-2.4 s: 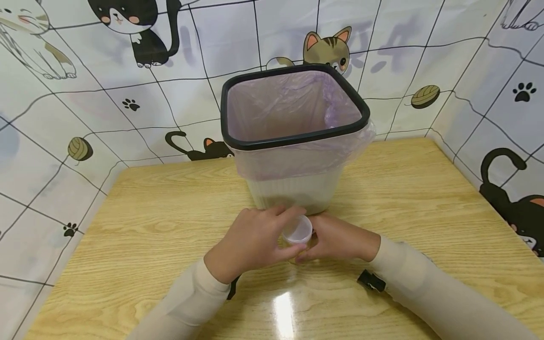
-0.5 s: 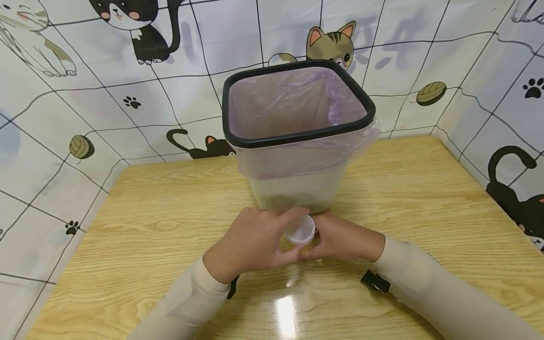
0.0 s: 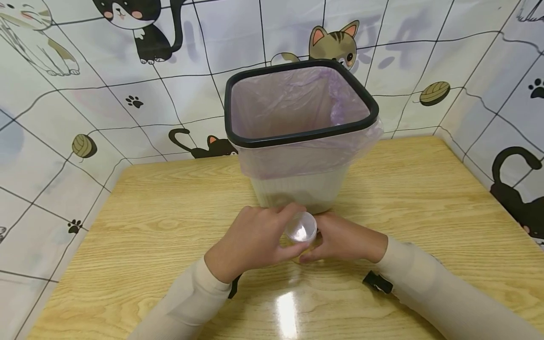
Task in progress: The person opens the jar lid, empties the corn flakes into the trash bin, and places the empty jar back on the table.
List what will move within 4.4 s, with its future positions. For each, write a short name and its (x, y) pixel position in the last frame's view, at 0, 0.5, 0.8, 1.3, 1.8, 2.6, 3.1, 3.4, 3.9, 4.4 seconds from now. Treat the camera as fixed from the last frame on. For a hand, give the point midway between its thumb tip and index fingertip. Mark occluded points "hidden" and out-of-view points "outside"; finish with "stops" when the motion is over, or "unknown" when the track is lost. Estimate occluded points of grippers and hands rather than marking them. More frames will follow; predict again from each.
round translucent jar lid: (302, 227) (301, 226) (298, 224) (290, 218) (272, 204) (233, 215) (237, 217) (235, 224) (236, 226) (236, 229)
left hand: (307, 230) (307, 228) (303, 225) (294, 218) (278, 205) (241, 216) (243, 216) (241, 223) (241, 228) (242, 229)

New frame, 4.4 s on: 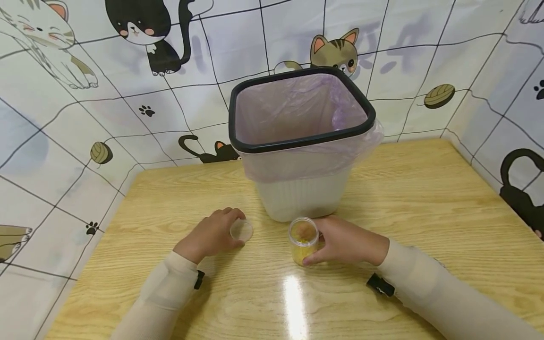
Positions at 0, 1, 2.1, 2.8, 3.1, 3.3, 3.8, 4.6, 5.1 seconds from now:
clear plastic jar with yellow corn flakes: (304, 241) (304, 242) (300, 247) (310, 229) (316, 221) (324, 211) (339, 196) (365, 172) (375, 164)
left hand: (247, 232) (232, 134) (249, 137) (260, 144) stops
right hand: (303, 251) (303, 252) (299, 257) (303, 236) (309, 230) (317, 218) (330, 198) (354, 172) (363, 161)

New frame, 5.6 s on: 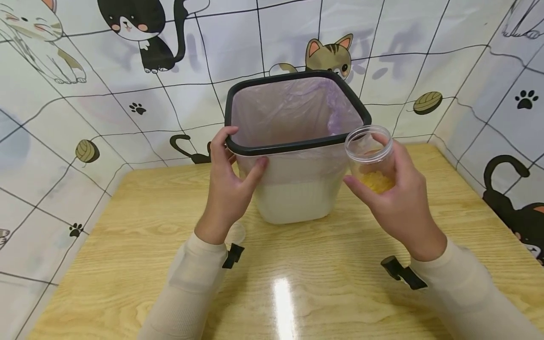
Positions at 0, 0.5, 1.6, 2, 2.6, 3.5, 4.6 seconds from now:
clear plastic jar with yellow corn flakes: (372, 161) (376, 157) (382, 92) (356, 65) (322, 67) (295, 81) (300, 95)
right hand: (362, 159) (367, 154) (374, 91) (351, 68) (321, 69) (298, 81) (299, 95)

